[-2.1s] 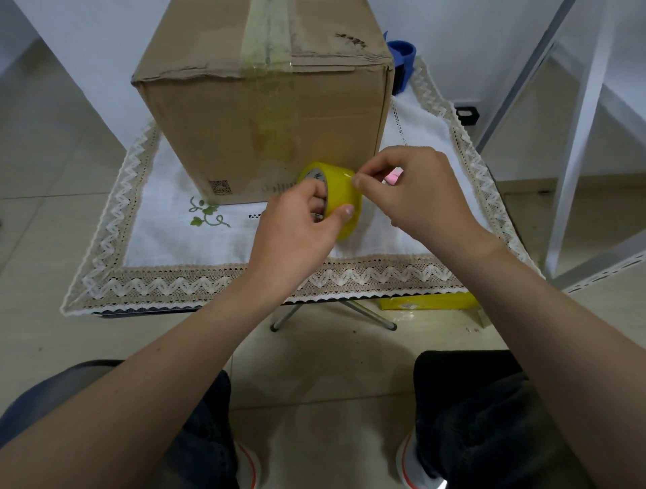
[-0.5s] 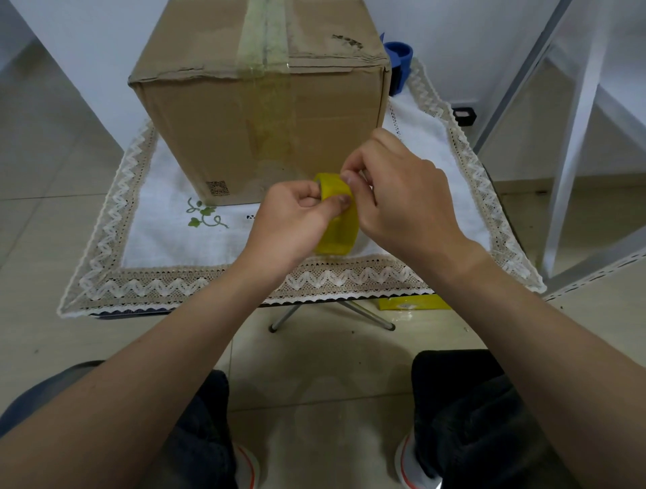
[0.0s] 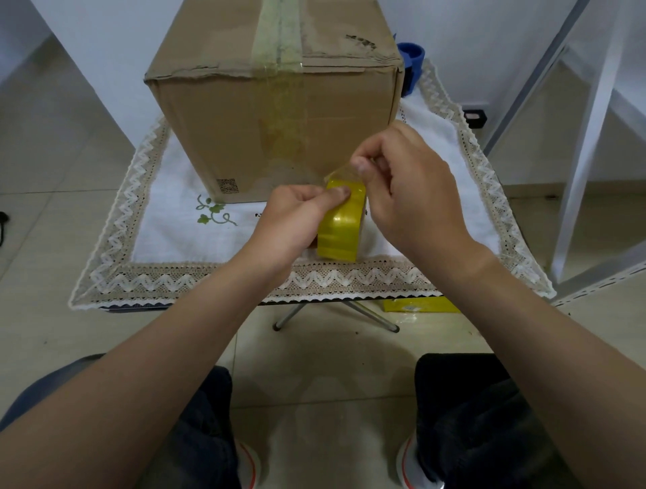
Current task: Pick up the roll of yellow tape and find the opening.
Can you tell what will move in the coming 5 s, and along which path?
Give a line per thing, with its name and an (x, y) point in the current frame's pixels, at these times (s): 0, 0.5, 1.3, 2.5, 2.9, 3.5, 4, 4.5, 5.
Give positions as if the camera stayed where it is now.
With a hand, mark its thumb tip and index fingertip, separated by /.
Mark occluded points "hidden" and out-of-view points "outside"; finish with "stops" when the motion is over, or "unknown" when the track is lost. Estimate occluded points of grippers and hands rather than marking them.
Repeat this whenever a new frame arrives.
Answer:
left hand: (344, 187)/(347, 205) (347, 179)/(339, 175) (327, 172)/(331, 177) (326, 172)/(316, 172) (345, 187)/(338, 174) (340, 183)/(333, 173) (341, 184)/(333, 176) (339, 183)/(333, 169) (346, 187)/(342, 170)
right hand: (359, 158)/(360, 165) (365, 154)/(364, 162) (354, 171)/(358, 168) (356, 165)/(357, 167) (355, 166)/(357, 166) (355, 162)/(357, 164) stops

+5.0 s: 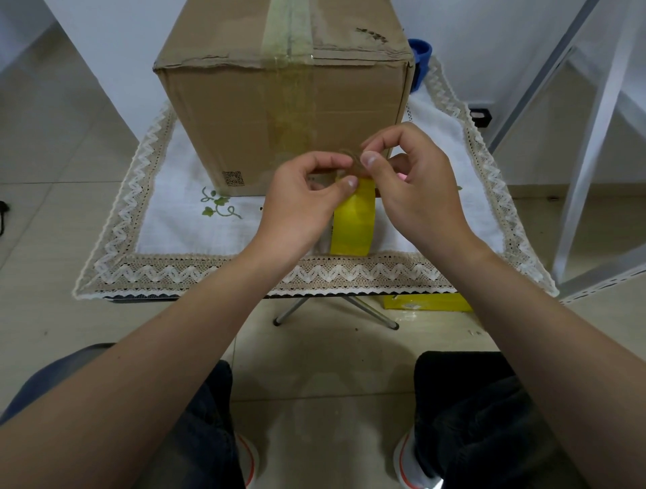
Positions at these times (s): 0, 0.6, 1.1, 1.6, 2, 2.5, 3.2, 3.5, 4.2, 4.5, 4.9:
left hand: (353, 181)/(350, 164) (353, 176)/(351, 165) (355, 171)/(359, 170) (349, 166)/(355, 165) (346, 169)/(350, 165) (348, 173)/(348, 162) (345, 169)/(338, 156) (349, 169)/(350, 160) (329, 157)/(347, 170) (341, 165)/(349, 166) (345, 166)/(348, 168)
right hand: (366, 154)/(368, 156) (364, 157)/(365, 158) (369, 156)/(370, 159) (370, 153)/(368, 134) (360, 164)/(359, 165) (360, 164)/(368, 159) (353, 173)/(346, 169) (354, 172)/(350, 176) (352, 176)/(350, 182) stops

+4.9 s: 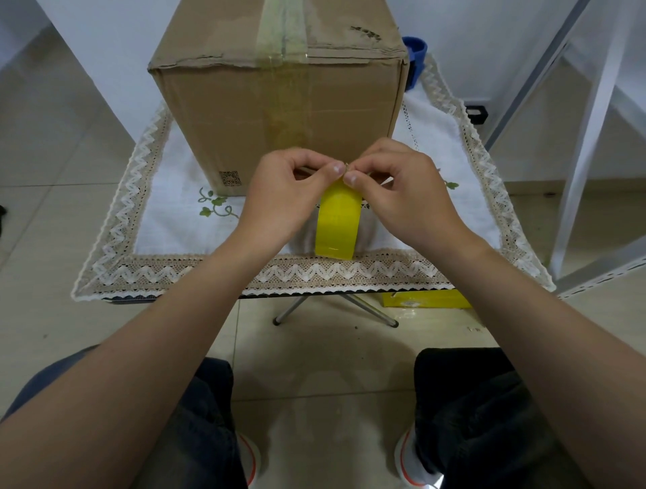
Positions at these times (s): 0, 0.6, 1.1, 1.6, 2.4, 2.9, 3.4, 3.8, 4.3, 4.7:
roll of yellow tape: (338, 219) (346, 217) (351, 211) (355, 212) (360, 200) (352, 184) (348, 192) (346, 188) (352, 184) (394, 175)
left hand: (341, 164)/(344, 167) (333, 157)/(335, 178) (354, 183)/(361, 200) (359, 184)/(370, 201) (357, 192)/(364, 195) (352, 196)/(363, 183) (358, 167)/(345, 200) (339, 173)/(344, 197) (339, 174)/(356, 192) (368, 170)/(373, 182)
right hand: (348, 175)/(344, 182) (353, 168)/(355, 176) (353, 165)/(354, 171) (356, 163)/(357, 171) (359, 159)/(364, 162) (353, 160)/(357, 173) (347, 168)/(342, 181) (340, 157)/(343, 189) (349, 163)/(364, 193) (385, 164)/(406, 180)

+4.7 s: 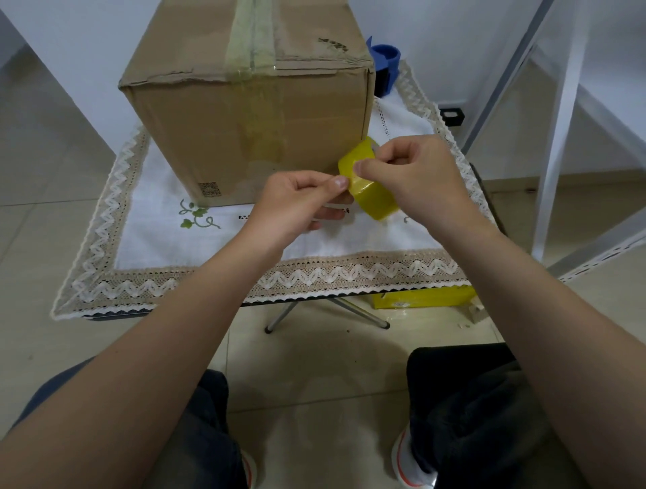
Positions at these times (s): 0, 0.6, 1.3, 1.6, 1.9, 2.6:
roll of yellow tape: (369, 179) (427, 174) (452, 174) (463, 174) stops
left hand: (342, 176)/(348, 188) (355, 179)/(372, 187) (337, 187)/(353, 189) (320, 190)/(337, 191) (321, 188)/(338, 191) (307, 188)/(324, 189)
right hand: (359, 169)/(380, 184) (423, 178)/(431, 188) (388, 168)/(398, 161) (386, 176)/(377, 184) (381, 179)/(368, 181) (379, 176)/(367, 177)

